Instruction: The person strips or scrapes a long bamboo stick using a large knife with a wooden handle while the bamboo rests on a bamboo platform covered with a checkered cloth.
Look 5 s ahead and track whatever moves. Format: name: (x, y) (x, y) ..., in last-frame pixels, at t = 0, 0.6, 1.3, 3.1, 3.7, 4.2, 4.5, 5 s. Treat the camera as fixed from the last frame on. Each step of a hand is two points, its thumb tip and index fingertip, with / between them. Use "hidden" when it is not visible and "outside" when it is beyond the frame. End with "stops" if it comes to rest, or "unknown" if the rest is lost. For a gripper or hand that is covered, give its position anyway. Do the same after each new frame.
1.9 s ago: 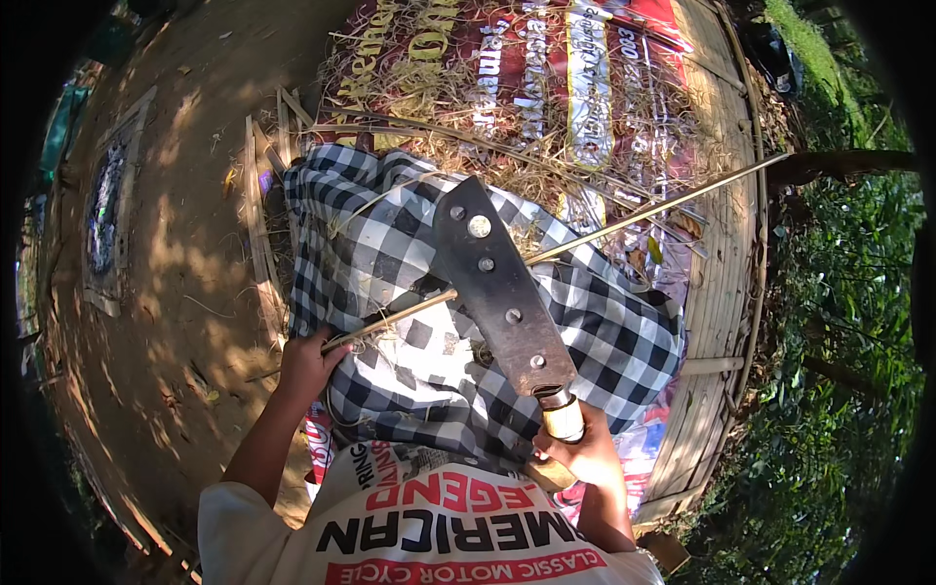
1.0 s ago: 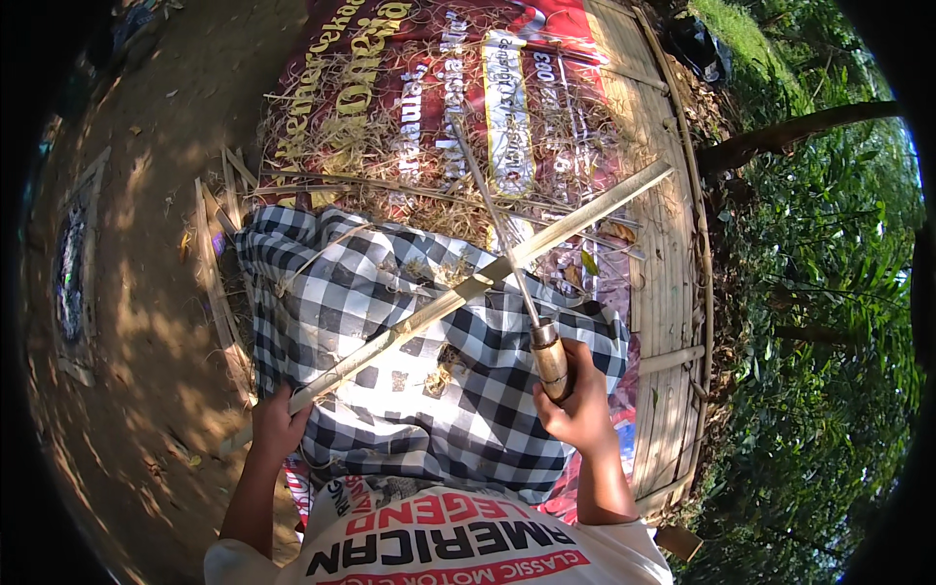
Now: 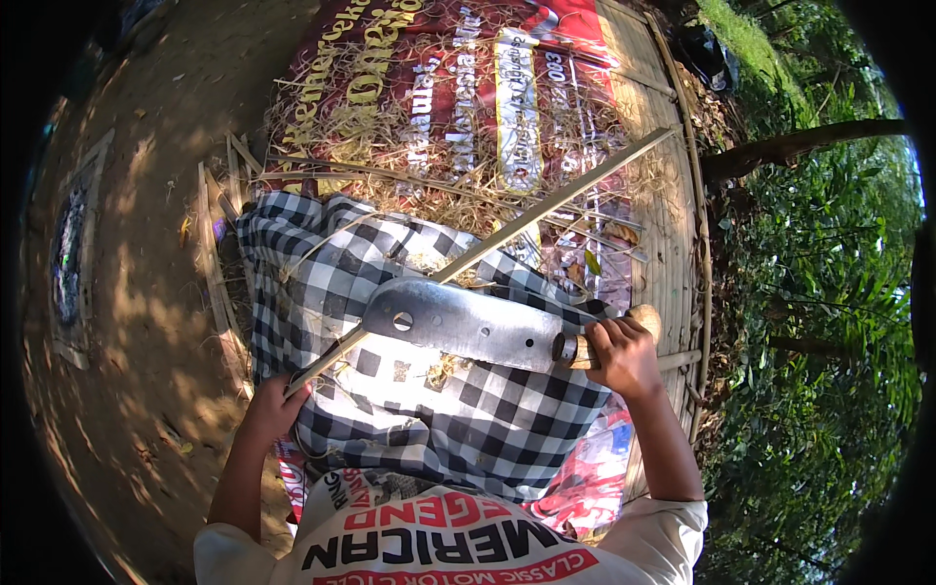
large knife with wooden handle: (500, 332) (477, 276) (399, 299) (614, 172) (716, 230) (471, 248) (470, 255) (609, 192)
long bamboo strip: (465, 263) (492, 243) (453, 263) (463, 256) (472, 243) (419, 274) (427, 278) (456, 268)
left hand: (310, 387)/(299, 386) (313, 389)/(286, 384) (311, 391)/(288, 385) (304, 393)/(278, 374) (313, 388)/(282, 371) (312, 387)/(280, 381) (313, 389)/(286, 393) (313, 392)/(282, 395)
right hand: (591, 351)/(595, 332) (569, 318)/(574, 305) (501, 340)/(501, 318) (641, 265)/(653, 258) (694, 293)/(696, 294) (548, 339)/(561, 320) (551, 317)/(559, 297) (642, 270)/(647, 261)

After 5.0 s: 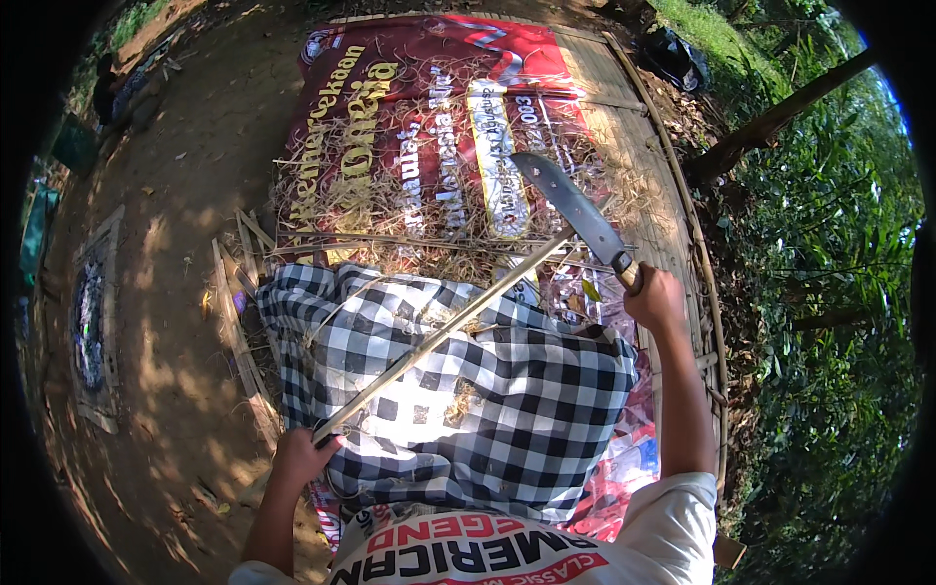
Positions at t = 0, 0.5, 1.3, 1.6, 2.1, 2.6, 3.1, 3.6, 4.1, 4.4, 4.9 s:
large knife with wooden handle: (588, 222) (671, 235) (415, 349) (534, 239) (441, 346) (522, 282) (627, 224) (533, 272) (643, 220) (728, 272) (606, 258)
long bamboo strip: (461, 317) (471, 317) (442, 326) (442, 345) (472, 327) (454, 332) (456, 338) (451, 326) (459, 323) (460, 312) (441, 307)
left hand: (343, 443)/(314, 448) (343, 442)/(311, 447) (362, 446)/(325, 439) (358, 444)/(321, 442) (352, 442)/(319, 437) (355, 439)/(321, 441) (355, 436)/(321, 439) (351, 437)/(318, 438) (349, 436)/(319, 436) (355, 440)/(323, 440) (338, 445)/(332, 447)
right hand: (631, 289)/(636, 279) (672, 298)/(678, 299) (497, 386)/(500, 367) (576, 314)/(585, 300) (530, 383)/(532, 362) (593, 328)/(596, 307) (651, 296)/(657, 287) (595, 318)/(600, 296) (671, 286)/(677, 278) (717, 342)/(722, 343) (609, 352)/(618, 346)

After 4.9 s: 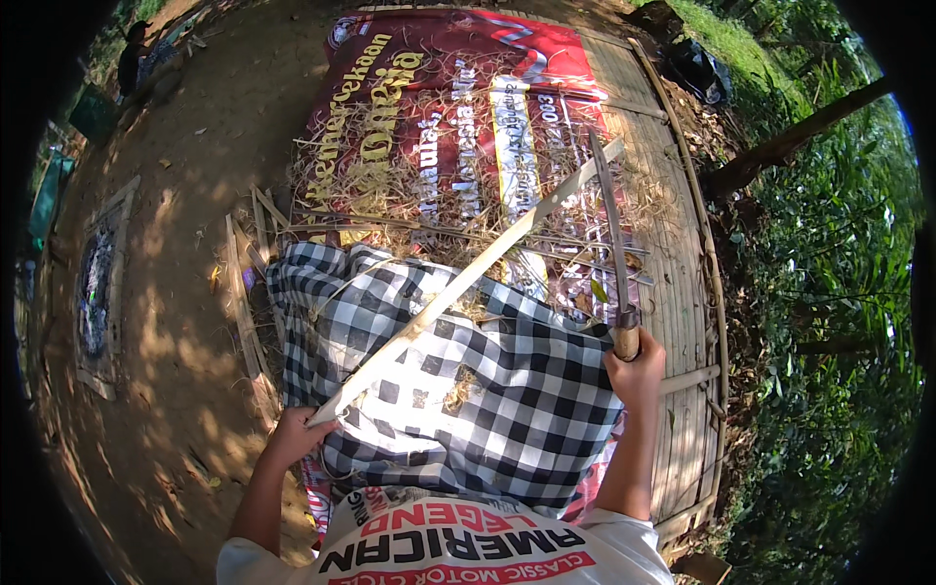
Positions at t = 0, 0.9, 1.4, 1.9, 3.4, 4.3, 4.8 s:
large knife with wooden handle: (617, 256) (445, 294) (556, 244) (489, 277) (692, 283) (599, 235) (590, 238)
long bamboo strip: (449, 294) (416, 322) (446, 304) (443, 304) (440, 239) (201, 141) (404, 227)
left hand: (334, 424)/(328, 425) (320, 406)/(309, 413) (321, 405)/(311, 413) (316, 404)/(305, 409) (318, 391)/(316, 407) (252, 253)/(237, 260) (323, 392)/(315, 401)
right hand: (614, 350)/(623, 345) (517, 341)/(525, 326) (602, 308)/(610, 296) (562, 333)/(570, 315) (660, 325)/(660, 330) (559, 287)/(560, 289) (556, 295)/(556, 295)

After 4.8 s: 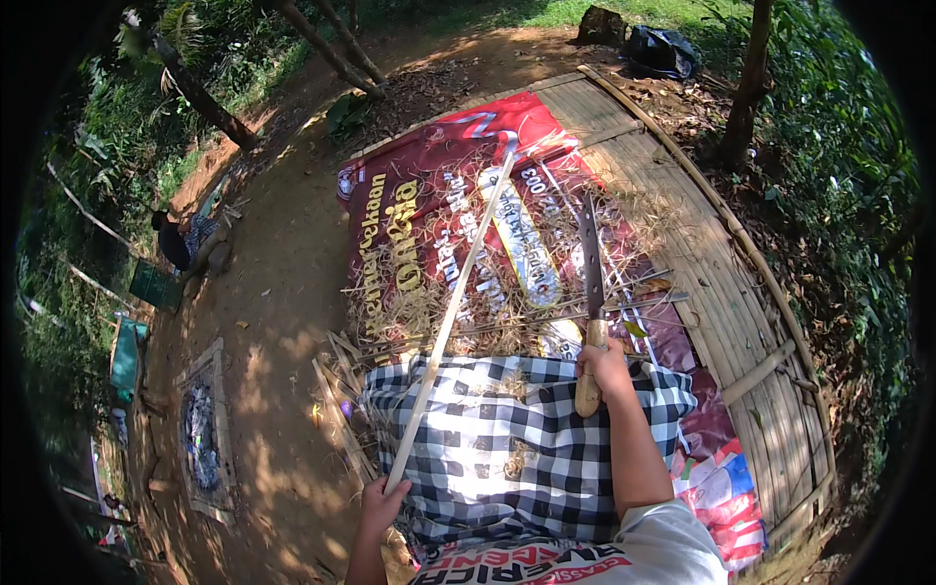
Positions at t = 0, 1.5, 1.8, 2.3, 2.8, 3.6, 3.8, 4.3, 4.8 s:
large knife with wooden handle: (594, 290) (605, 315) (606, 307) (593, 297) (577, 295) (619, 290) (611, 291) (628, 278) (480, 389)
long bamboo strip: (442, 339) (355, 321) (301, 355) (372, 426) (439, 426) (480, 405) (467, 413) (493, 416) (485, 397)
left hand: (407, 483)/(402, 491) (364, 355)/(399, 383) (320, 344)/(353, 348) (381, 369)/(386, 344) (484, 358)/(484, 334) (469, 452)/(460, 434) (383, 467)/(367, 458) (413, 493)/(401, 500) (421, 488)/(410, 511)
right hand: (581, 352)/(582, 352) (598, 331)/(595, 333) (603, 332)/(598, 327) (583, 351)/(581, 330) (558, 379)/(556, 345) (591, 353)/(594, 321) (587, 352)/(588, 321) (608, 360)/(608, 323) (539, 453)/(531, 422)

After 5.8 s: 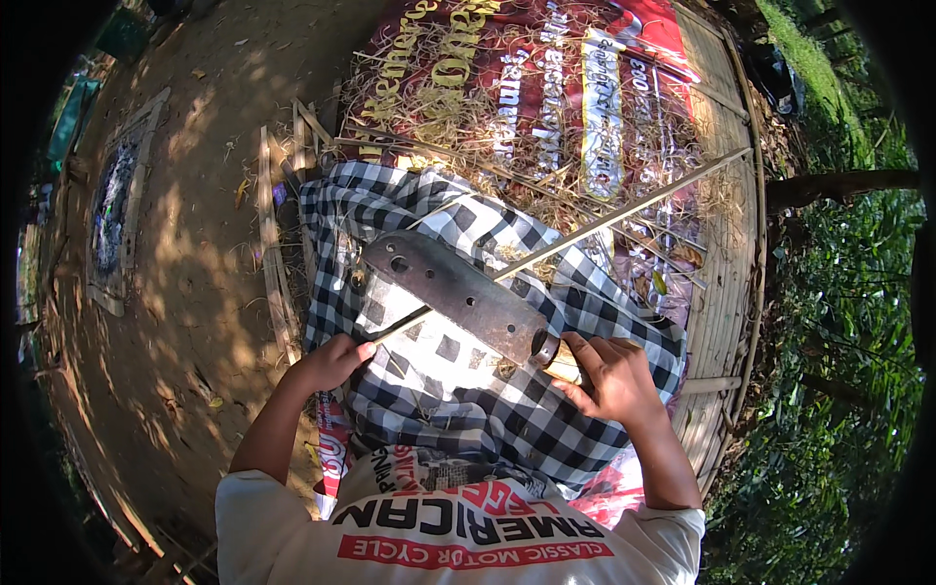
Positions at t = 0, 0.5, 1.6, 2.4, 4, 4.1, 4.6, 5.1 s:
large knife with wooden handle: (486, 309) (522, 315) (693, 227) (502, 279) (503, 269) (506, 267) (561, 283) (552, 259)
long bamboo strip: (507, 272) (516, 264) (515, 266) (529, 255) (531, 248) (534, 248) (561, 250) (509, 275)
left hand: (369, 344)/(345, 367) (375, 345)/(351, 370) (371, 352)/(346, 364) (380, 358)/(357, 371) (378, 359)/(349, 370) (380, 358)/(350, 369) (387, 359)/(365, 372) (388, 357)/(358, 368)
right hand: (557, 382)/(571, 335) (590, 384)/(608, 342) (683, 302)/(704, 286) (561, 346)/(585, 312) (553, 339)/(582, 313) (565, 337)/(592, 311) (617, 342)/(642, 310) (597, 337)/(625, 314)

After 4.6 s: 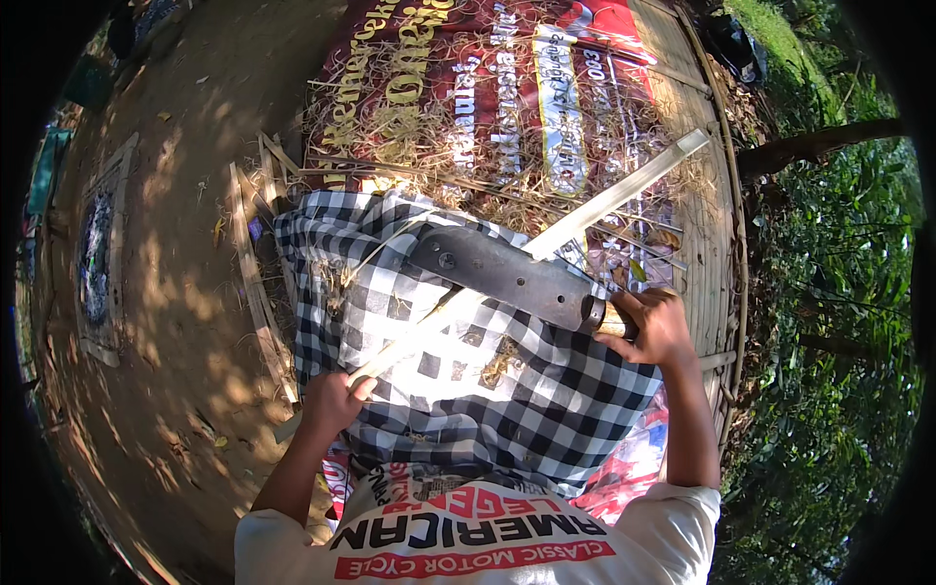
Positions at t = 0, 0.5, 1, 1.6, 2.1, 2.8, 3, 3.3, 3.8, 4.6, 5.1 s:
large knife with wooden handle: (534, 285) (521, 263) (552, 236) (524, 246) (543, 234) (515, 281) (619, 214) (533, 258) (577, 237) (659, 207) (679, 214)
long bamboo strip: (532, 252) (484, 283) (501, 272) (482, 277) (489, 260) (492, 239) (495, 250) (509, 226) (479, 243) (507, 251) (511, 262)
left hand: (375, 381)/(355, 396) (376, 378)/(349, 392) (373, 377)/(345, 393) (365, 376)/(338, 390) (362, 375)/(334, 385) (348, 369)/(326, 382) (354, 367)/(329, 380) (349, 367)/(325, 378) (346, 366)/(324, 377) (350, 363)/(326, 373) (359, 364)/(331, 373)
right hand: (597, 337)/(619, 301) (575, 334)/(602, 307) (588, 312)/(615, 293) (573, 321)/(598, 297) (586, 312)/(611, 290) (572, 333)/(595, 303) (641, 282)/(659, 264) (581, 325)/(607, 295) (615, 312)/(638, 288) (675, 278)/(694, 260) (690, 286)/(709, 285)

